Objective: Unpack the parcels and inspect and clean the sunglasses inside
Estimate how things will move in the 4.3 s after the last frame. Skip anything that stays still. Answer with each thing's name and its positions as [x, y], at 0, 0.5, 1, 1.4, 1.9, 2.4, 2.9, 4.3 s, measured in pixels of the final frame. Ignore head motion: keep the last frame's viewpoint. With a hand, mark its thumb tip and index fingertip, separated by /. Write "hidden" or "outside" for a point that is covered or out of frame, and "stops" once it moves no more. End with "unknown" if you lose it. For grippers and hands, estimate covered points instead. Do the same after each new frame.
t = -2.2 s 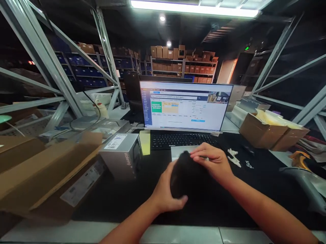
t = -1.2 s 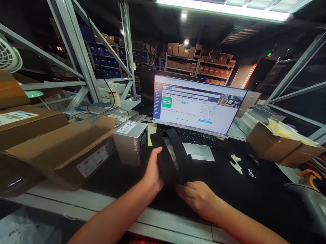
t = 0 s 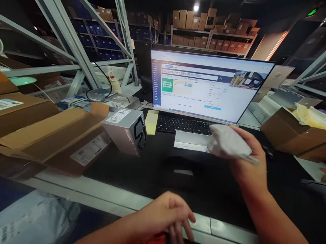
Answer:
gray drawstring pouch: [228, 144] [185, 162] [177, 160] [178, 161] [175, 162] [175, 167] [175, 166] [176, 153]
left hand: [193, 206]/[193, 223] [177, 173]/[186, 155] [179, 180]/[173, 144] [173, 160]/[173, 158] [170, 168]/[171, 146] [168, 171]/[166, 155] [162, 170]/[165, 150] [156, 143]/[160, 146]
right hand: [225, 146]/[229, 129] [200, 162]/[193, 152] [200, 156]/[195, 159] [197, 159]/[191, 161] [188, 174]/[183, 177] [191, 167]/[184, 164] [190, 164]/[185, 157] [196, 153]/[196, 150]

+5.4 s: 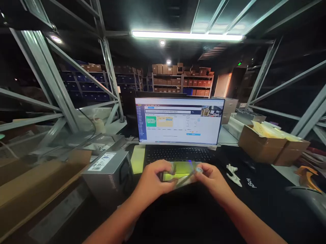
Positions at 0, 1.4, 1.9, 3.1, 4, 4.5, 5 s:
yellow-tinted sunglasses: [182, 171] [170, 170] [179, 174] [187, 167] [179, 174] [175, 169] [177, 168]
white cleaning cloth: [234, 175] [234, 175] [234, 175] [234, 175] [234, 175] [234, 173] [237, 155]
left hand: [175, 179]/[173, 178] [164, 161]/[164, 165] [171, 167]/[169, 172] [176, 185]/[172, 173] [167, 177]/[171, 165] [164, 172]/[164, 163] [164, 171]/[165, 161]
right hand: [194, 174]/[196, 178] [196, 179]/[186, 173] [197, 164]/[189, 164] [212, 159]/[204, 159] [238, 160]/[238, 162] [233, 164]/[235, 164] [237, 149]/[241, 153]

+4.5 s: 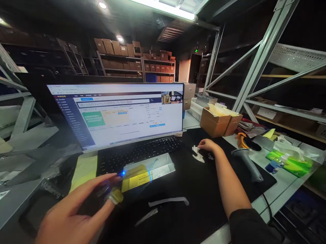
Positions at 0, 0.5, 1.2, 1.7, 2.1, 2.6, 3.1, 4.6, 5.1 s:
yellow-tinted sunglasses: [130, 180] [132, 179] [131, 186] [146, 187] [138, 179] [138, 185] [136, 182] [142, 177] [144, 190]
white cleaning cloth: [198, 154] [197, 140] outside [127, 214] [138, 196] [144, 204] [119, 197] [140, 181] [100, 238]
left hand: [112, 192]/[112, 179] [110, 191]/[113, 176] [111, 205]/[114, 186] [140, 204]/[134, 194] [130, 203]/[136, 187] [125, 204]/[133, 184] [122, 204]/[131, 179] [121, 198]/[126, 173] [135, 201]/[129, 171]
right hand: [197, 146]/[198, 145] [198, 132]/[202, 135] [142, 232]/[146, 228] [137, 208]/[161, 206] [157, 169]/[172, 174] [154, 174]/[169, 170] [142, 211]/[115, 222] [163, 154]/[165, 150] [147, 199]/[142, 197]

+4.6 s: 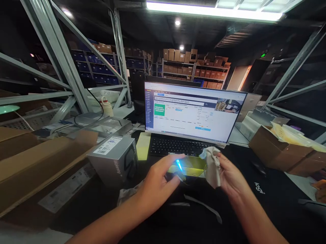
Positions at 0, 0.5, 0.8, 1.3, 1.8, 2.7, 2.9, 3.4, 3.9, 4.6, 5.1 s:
yellow-tinted sunglasses: [193, 166] [200, 177] [202, 180] [207, 180] [205, 183] [211, 192] [213, 199] [203, 184] [190, 172] [185, 180] [188, 168]
white cleaning cloth: [212, 167] [197, 189] [200, 196] [204, 193] [200, 194] [205, 186] [212, 188] [207, 196] [226, 166] [194, 189] [193, 183]
left hand: [177, 173]/[185, 157] [187, 182]/[188, 156] [188, 189]/[191, 159] [195, 189]/[194, 162] [190, 195]/[195, 165] [187, 200]/[203, 168] [190, 202]/[204, 169] [183, 188]/[192, 161] [173, 177]/[191, 161] [176, 175]/[188, 167] [183, 189]/[185, 163]
right hand: [213, 156]/[214, 152] [206, 184]/[200, 180] [193, 190]/[200, 184] [209, 177]/[205, 169] [192, 186]/[201, 198] [202, 189]/[201, 177] [209, 180]/[205, 170] [205, 203]/[203, 186] [228, 172]/[226, 171] [192, 193]/[208, 200] [186, 187]/[198, 192]

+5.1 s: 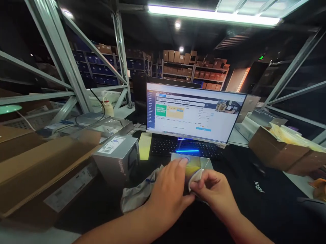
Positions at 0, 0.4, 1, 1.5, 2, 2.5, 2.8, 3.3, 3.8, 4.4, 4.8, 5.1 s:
yellow-tinted sunglasses: [190, 166] [193, 168] [203, 163] [199, 163] [208, 168] [207, 173] [196, 163] [201, 157] [194, 163] [197, 164] [203, 165] [204, 167]
white cleaning cloth: [196, 180] [193, 183] [210, 191] [196, 188] [209, 182] [202, 189] [204, 191] [193, 163] [207, 163] [197, 178] [198, 176] [203, 176]
left hand: [186, 187]/[188, 161] [190, 180]/[188, 162] [177, 175]/[196, 172] [185, 178]/[191, 168] [184, 178]/[194, 174] [193, 183]/[197, 176] [184, 174]/[187, 169] [190, 178]/[188, 176] [186, 174]/[191, 169] [188, 176]/[189, 168] [191, 179]/[193, 173] [189, 178]/[193, 174]
right hand: [189, 184]/[200, 189] [194, 184]/[201, 196] [215, 176]/[221, 175] [201, 188]/[209, 185] [220, 170]/[217, 168] [207, 184]/[206, 175] [208, 176]/[204, 180] [199, 187]/[187, 181] [211, 158]/[202, 155] [205, 182]/[192, 169] [219, 163]/[203, 154] [219, 157]/[210, 152]

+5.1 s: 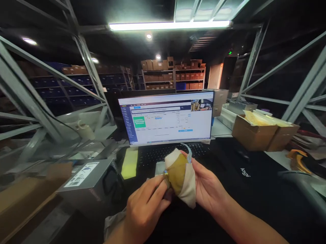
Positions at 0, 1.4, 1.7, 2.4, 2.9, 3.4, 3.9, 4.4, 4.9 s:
yellow-tinted sunglasses: [177, 173] [238, 162] [242, 154] [258, 190] [267, 210] [229, 193] [222, 183] [248, 172] [228, 163]
white cleaning cloth: [184, 180] [236, 166] stops
translucent plastic temple sleeve: hidden [207, 190] [208, 196] [211, 212] [201, 193] [194, 192] [183, 196] [184, 194] [188, 201]
left hand: [165, 188]/[168, 184] [205, 214]/[212, 209] [209, 202]/[211, 197] [207, 201]/[207, 207] [199, 190]/[199, 198] [191, 189]/[193, 190] [183, 189]/[177, 196] [185, 197]/[179, 193] [190, 208]/[186, 202]
right hand: [189, 159]/[181, 156] [259, 169]/[256, 171] [261, 169]/[259, 171] [268, 172]/[263, 175] [259, 173]/[253, 177] [251, 180]/[245, 181] [251, 188]/[239, 176] [252, 176]/[248, 179] [227, 175]/[227, 177]

